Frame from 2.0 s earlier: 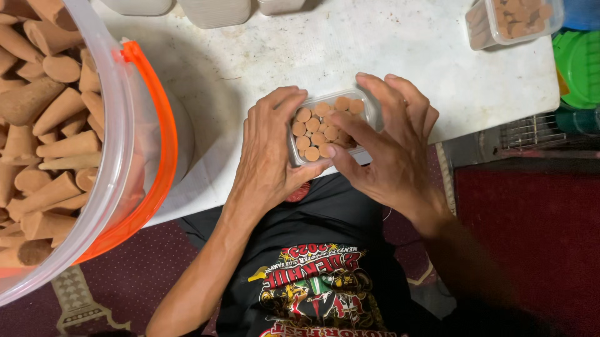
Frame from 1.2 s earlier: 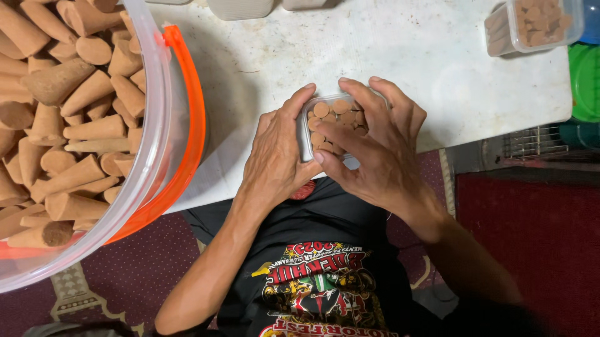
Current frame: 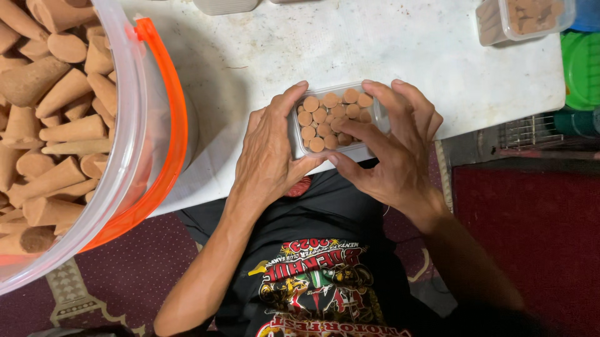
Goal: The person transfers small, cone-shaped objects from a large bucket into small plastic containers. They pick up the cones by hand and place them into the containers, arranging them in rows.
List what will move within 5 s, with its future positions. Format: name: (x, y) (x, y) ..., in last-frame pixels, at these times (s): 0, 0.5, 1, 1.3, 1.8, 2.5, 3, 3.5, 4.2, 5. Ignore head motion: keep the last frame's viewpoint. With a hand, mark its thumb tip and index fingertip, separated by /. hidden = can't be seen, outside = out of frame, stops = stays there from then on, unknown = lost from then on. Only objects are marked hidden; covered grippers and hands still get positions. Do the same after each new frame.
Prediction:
clear plastic container filled with cones: (337, 120) (335, 118) (334, 119) (332, 117) (332, 117) (319, 116) (306, 116) stops
left hand: (336, 154)/(302, 89) (330, 154)/(300, 88) (330, 152)/(300, 87) (277, 118)/(294, 104) (277, 114)/(278, 88) (274, 115)/(276, 94) (309, 147)/(274, 78) (311, 158)/(269, 81) (313, 160)/(266, 79) (278, 113)/(275, 75)
right hand: (325, 151)/(339, 127) (361, 141)/(370, 129) (368, 126)/(366, 108) (387, 103)/(381, 100) (388, 95)/(382, 83) (369, 106)/(367, 92) (321, 112)/(314, 100) (294, 121)/(286, 107) (299, 118)/(289, 107) (324, 109)/(296, 101)

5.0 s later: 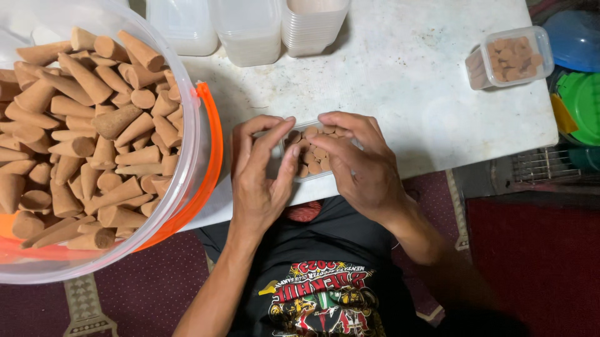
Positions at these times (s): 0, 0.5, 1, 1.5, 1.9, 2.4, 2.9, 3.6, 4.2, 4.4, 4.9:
clear plastic container filled with cones: (319, 150) (316, 151) (316, 151) (316, 151) (316, 151) (316, 151) (319, 152) (320, 150) (395, 139) (421, 126) (494, 122)
clear rectangular plastic lid: (247, 14) (247, 14) (247, 14) outside outside (327, 130) (319, 146) (322, 147) (390, 137) (413, 125) (487, 122)
left hand: (294, 147)/(293, 118) (256, 107)/(227, 72) (250, 68)/(201, 31) (237, 63)/(199, 20) (249, 75)/(205, 36) (287, 141)/(280, 116) (288, 154)/(275, 136) (280, 152)/(284, 140) (361, 132)/(363, 129) (391, 120)/(389, 116) (472, 119)/(466, 116)
right hand: (332, 144)/(309, 137) (298, 111)/(290, 97) (256, 28)/(256, 34) (254, 25)/(253, 30) (288, 20)/(286, 23) (364, 127)/(364, 109) (357, 138)/(357, 123) (365, 134)/(357, 122) (465, 136)/(449, 124) (490, 129)/(474, 116) (565, 134)/(551, 122)

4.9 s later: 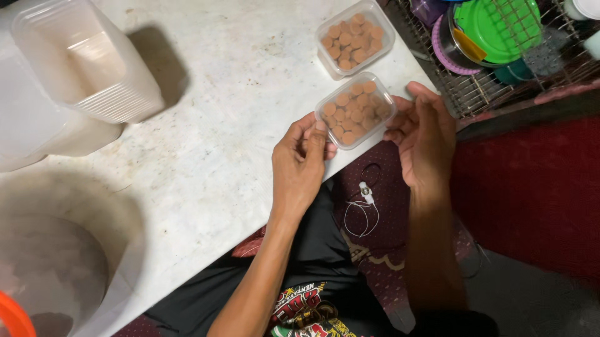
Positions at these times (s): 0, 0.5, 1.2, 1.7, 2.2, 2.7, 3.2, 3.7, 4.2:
clear plastic container filled with cones: (354, 111) (384, 90) (388, 86) (387, 87) (387, 88) (380, 88) stops
clear rectangular plastic lid: (354, 110) (385, 89) (389, 85) (389, 86) (389, 86) (382, 86) stops
empty clear plastic container: (75, 51) (75, 51) (75, 51) (75, 51) (75, 51) (75, 51) (75, 51) (72, 54) (45, 46)
left hand: (320, 125)/(324, 117) (336, 95)/(349, 94) (342, 91)/(353, 91) (342, 93)/(352, 93) (342, 91)/(352, 91) (329, 100)/(333, 96) (136, 157)/(153, 131) (67, 135)/(47, 107) (68, 136)/(44, 111)
right hand: (423, 98)/(412, 88) (452, 82)/(442, 73) (452, 78)/(443, 70) (449, 80)/(442, 70) (444, 79)/(439, 71) (455, 90)/(454, 86) (232, 119)/(228, 109) (104, 100)/(90, 88) (79, 71)/(72, 73)

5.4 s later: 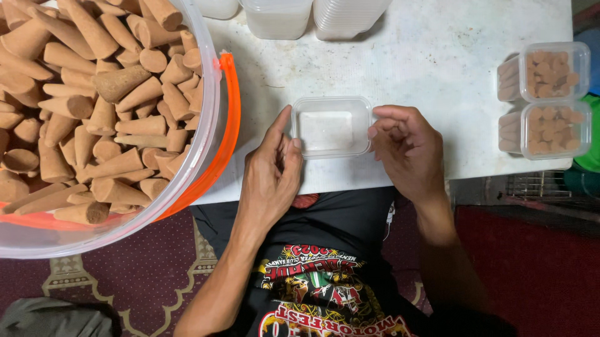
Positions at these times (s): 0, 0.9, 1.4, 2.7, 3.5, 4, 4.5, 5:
empty clear plastic container: (331, 127) (328, 142) (328, 142) (328, 142) (328, 142) (328, 142) (328, 142) (347, 145)
brown incense cone: hidden hidden hidden hidden (81, 200) (344, 104) (347, 123) (351, 120)
left hand: (292, 144)/(289, 112) (283, 151)/(289, 123) outside outside outside (187, 183)/(170, 212) (331, 116)/(338, 104) (342, 112)/(342, 117)
right hand: (374, 129)/(376, 111) (398, 115)/(404, 88) (133, 128)/(133, 128) (49, 75)/(51, 62) (43, 213)/(92, 209) (350, 107)/(358, 82) (346, 119)/(357, 124) (357, 129)/(358, 109)

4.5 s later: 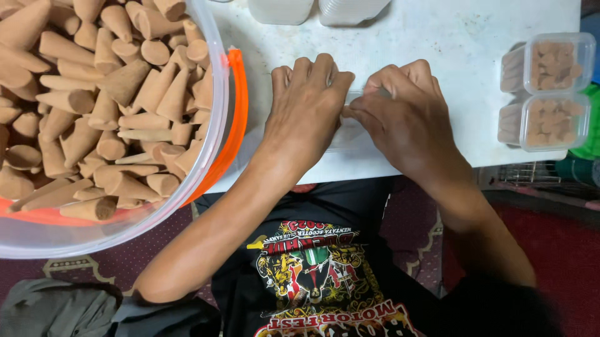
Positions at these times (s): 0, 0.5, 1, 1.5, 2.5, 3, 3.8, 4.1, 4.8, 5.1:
empty clear plastic container: (349, 126) (347, 134) (374, 114) (355, 126) (355, 126) (355, 126) (355, 126) (355, 126) (361, 125) (367, 121)
brown incense cone: (348, 111) (351, 107) hidden hidden hidden (286, 169) hidden hidden (373, 117) (365, 118)
brown incense cone: hidden hidden hidden hidden hidden (174, 143) (393, 109) (363, 107) stops
left hand: (332, 104)/(339, 92) (343, 99)/(342, 105) (358, 117)/(356, 86) (108, 156)/(109, 110) (115, 123)/(138, 120) (84, 121)/(103, 103) (389, 128)/(393, 99) (357, 118)/(366, 95) (358, 106)/(364, 87) (360, 116)/(370, 85)
right hand: (347, 107)/(358, 113) (358, 117)/(359, 98) (380, 115)/(391, 90) (203, 132)/(187, 110) (237, 125)/(259, 135) (173, 118)/(172, 119) (420, 77)/(403, 57) (412, 96)/(396, 77) (383, 117)/(382, 112) (377, 114)/(374, 114)

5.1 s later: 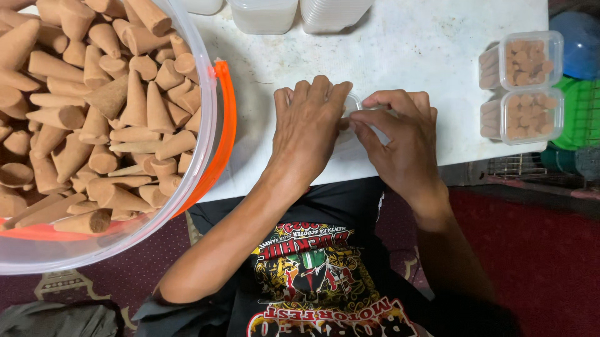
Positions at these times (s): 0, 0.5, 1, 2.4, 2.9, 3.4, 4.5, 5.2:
empty clear plastic container: (347, 126) (347, 134) (339, 139) (344, 136) (308, 161) (176, 253) (176, 253) hidden
brown incense cone: (343, 124) (345, 122) (344, 129) (346, 121) hidden hidden (222, 211) hidden
brown incense cone: hidden hidden hidden hidden hidden (73, 200) (78, 180) (385, 124)
left hand: (339, 122)/(346, 91) (336, 120)/(346, 90) (335, 113)/(332, 97) (338, 112)/(339, 91) (354, 166)/(352, 104) outside outside (343, 135)/(352, 154)
right hand: (354, 119)/(351, 119) (350, 125)/(349, 121) (352, 131)/(350, 129) (351, 127)/(353, 115) (364, 111)/(369, 97) (67, 160)/(53, 165) (140, 189)/(99, 143) (382, 140)/(417, 103)

